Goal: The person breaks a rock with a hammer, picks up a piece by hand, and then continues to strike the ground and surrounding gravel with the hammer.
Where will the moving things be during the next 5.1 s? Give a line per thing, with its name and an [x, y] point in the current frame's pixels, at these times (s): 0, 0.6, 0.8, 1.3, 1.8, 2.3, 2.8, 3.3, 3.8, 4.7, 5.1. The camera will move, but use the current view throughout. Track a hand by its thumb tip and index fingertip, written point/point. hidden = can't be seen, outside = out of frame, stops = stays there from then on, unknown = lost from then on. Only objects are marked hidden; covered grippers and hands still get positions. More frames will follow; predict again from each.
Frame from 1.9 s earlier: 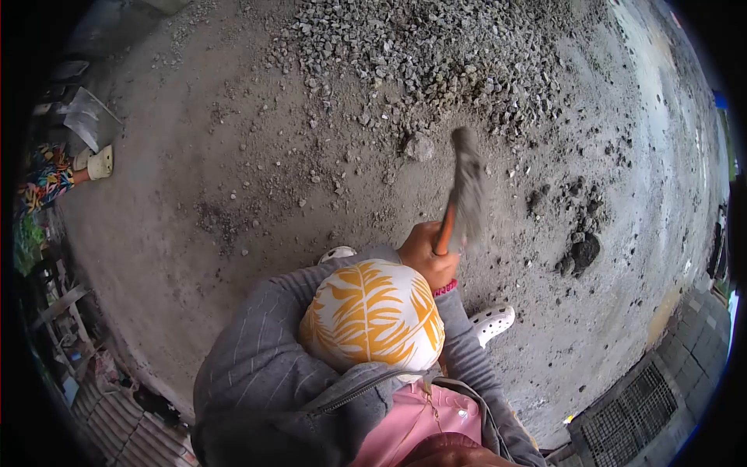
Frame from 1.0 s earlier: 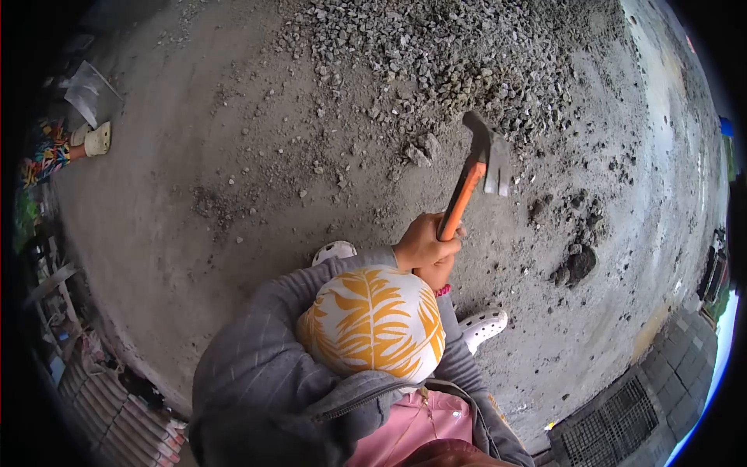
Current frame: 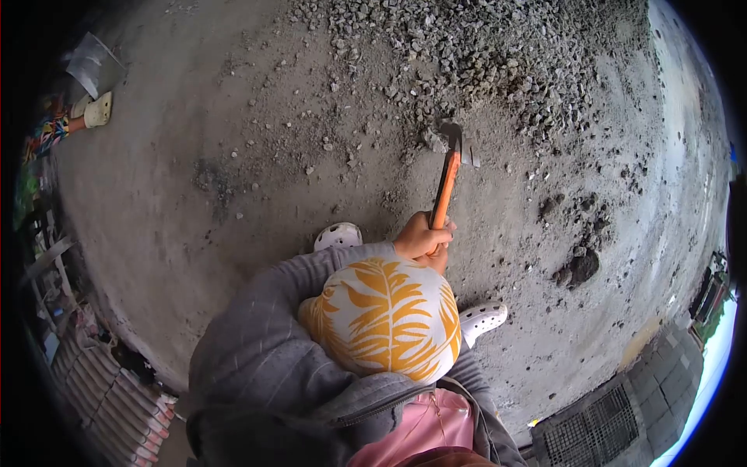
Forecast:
orange-handled claw hammer: [449, 173] [462, 177] [449, 200] [477, 232] [491, 176] [482, 283] [507, 228] [518, 200] [503, 208] [564, 199] [486, 182]
left hand: [449, 235]/[450, 231] [453, 241]/[456, 231] [460, 248]/[464, 234] [461, 251]/[460, 245] [478, 251]/[480, 234] [432, 293]/[428, 285] [424, 248]/[415, 236] [523, 254]/[509, 248] [519, 265]/[515, 252] [562, 273]/[560, 259] [508, 241]/[506, 236]
right hand: [412, 236]/[420, 224] [414, 239]/[424, 226] [413, 243]/[419, 232] [427, 236]/[435, 223] [448, 247]/[452, 237] [509, 325]/[521, 321] [516, 283]/[510, 279] [518, 253]/[510, 248] [498, 267]/[496, 258] [532, 264]/[533, 250] [480, 249]/[477, 249]

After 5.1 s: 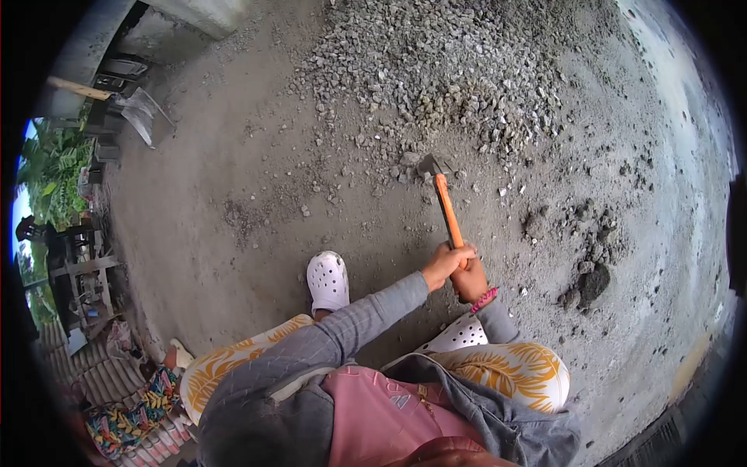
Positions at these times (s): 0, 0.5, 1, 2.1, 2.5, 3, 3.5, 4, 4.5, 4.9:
orange-handled claw hammer: [445, 201] [445, 206] [481, 212] [464, 186] [445, 196] [425, 187] [447, 202] [474, 181] [447, 182] [434, 192]
left hand: [473, 254]/[474, 251] [471, 257]/[471, 256] [485, 266]/[489, 254] [480, 250]/[481, 243] [465, 250]/[469, 249] [457, 239]/[462, 233] [465, 240]/[470, 232] [471, 250]/[478, 232] [467, 251]/[470, 241] [456, 245]/[463, 244]
right hand: [449, 267]/[448, 268] [449, 264]/[450, 255] [455, 266]/[458, 248] [454, 254]/[452, 239] [444, 265]/[442, 262] [439, 252]/[439, 254] [442, 250]/[443, 235] [446, 252]/[446, 237] [442, 260]/[443, 253] [438, 256]/[440, 257]

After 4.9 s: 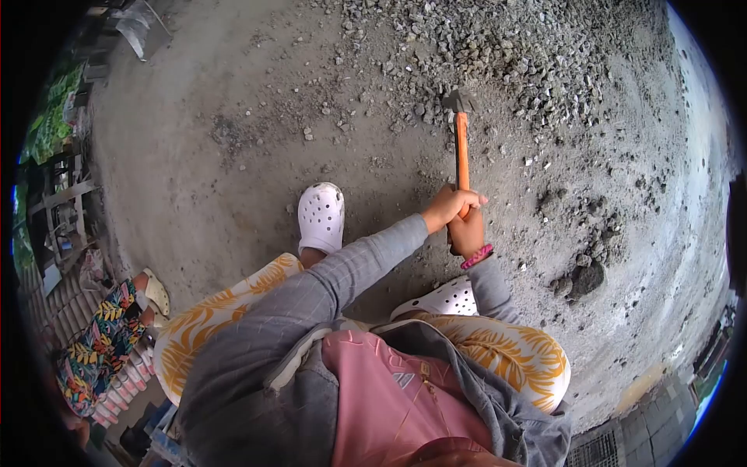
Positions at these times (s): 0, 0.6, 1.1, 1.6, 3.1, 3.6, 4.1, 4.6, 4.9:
orange-handled claw hammer: [462, 142] [450, 143] [449, 158] [344, 142] [526, 141] [574, 145] [575, 134] [517, 148] [493, 128]
left hand: [477, 205]/[482, 205] [474, 200]/[478, 200] [488, 215]/[492, 200] [377, 164]/[397, 158] [413, 80]/[438, 91] [420, 78]/[440, 85] [417, 80]/[435, 87] [413, 83]/[434, 89] [395, 70]/[419, 74]
right hand: [451, 211]/[453, 213] [450, 214]/[449, 215] [464, 223]/[464, 204] [393, 178]/[375, 149] [554, 179]/[540, 161] [542, 228]/[569, 214] [540, 224]/[568, 204] [516, 230]/[530, 203] [496, 201]/[501, 174]

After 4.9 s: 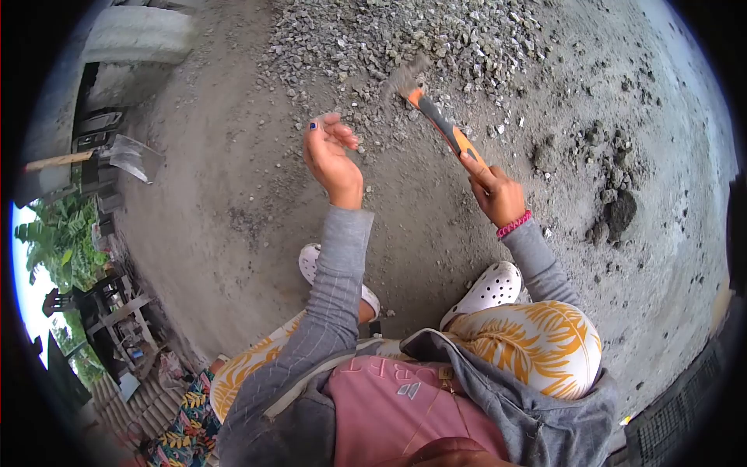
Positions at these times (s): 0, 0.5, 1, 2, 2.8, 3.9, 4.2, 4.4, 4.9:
orange-handled claw hammer: [437, 119] [439, 86] [479, 166] [582, 184] [460, 184] [425, 176] [498, 131] [562, 173] [565, 209]
left hand: [309, 127]/[333, 117] [317, 125]/[341, 117] [336, 118]/[361, 113] [411, 112]/[428, 116] [243, 99]/[269, 82] [235, 131]/[263, 115] [268, 116]/[298, 104] [305, 102]/[335, 95] [348, 81]/[381, 81]
right hand: [477, 183]/[464, 157] [477, 181]/[473, 148] [507, 238]/[506, 206] [566, 243]/[584, 216] [494, 261]/[497, 223] [473, 201]/[449, 185] [509, 187]/[521, 156] [548, 234]/[566, 210] [557, 266]/[576, 242]

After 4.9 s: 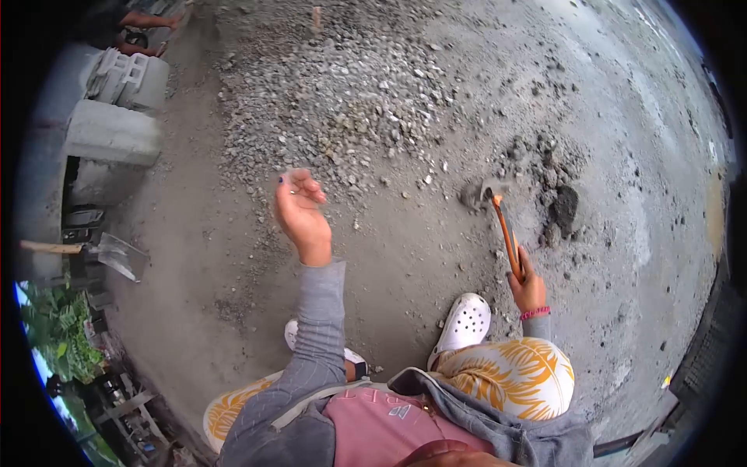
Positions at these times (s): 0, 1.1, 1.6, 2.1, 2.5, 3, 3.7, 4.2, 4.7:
orange-handled claw hammer: [504, 226] [411, 242] [431, 250] [459, 236] [466, 204] [447, 228] [401, 194] [393, 212] [394, 210]
rounded gray lump of rock: [472, 195] [385, 220] [391, 223] [397, 226] [397, 226] [397, 226] hidden hidden hidden
left hand: [280, 180]/[303, 174] [441, 267]/[419, 276] [458, 274]/[471, 285] [465, 284]/[475, 282] [462, 265]/[464, 265] [462, 272]/[469, 267] [432, 231]/[429, 219] [406, 238]/[428, 244] [403, 234]/[426, 241]
right hand: [513, 278]/[524, 251] [445, 294]/[444, 270] [465, 300]/[465, 276] [470, 303]/[475, 277] [463, 284]/[469, 258] [463, 297]/[471, 272] [441, 267]/[437, 239] [424, 273]/[418, 244] [416, 268]/[411, 235]

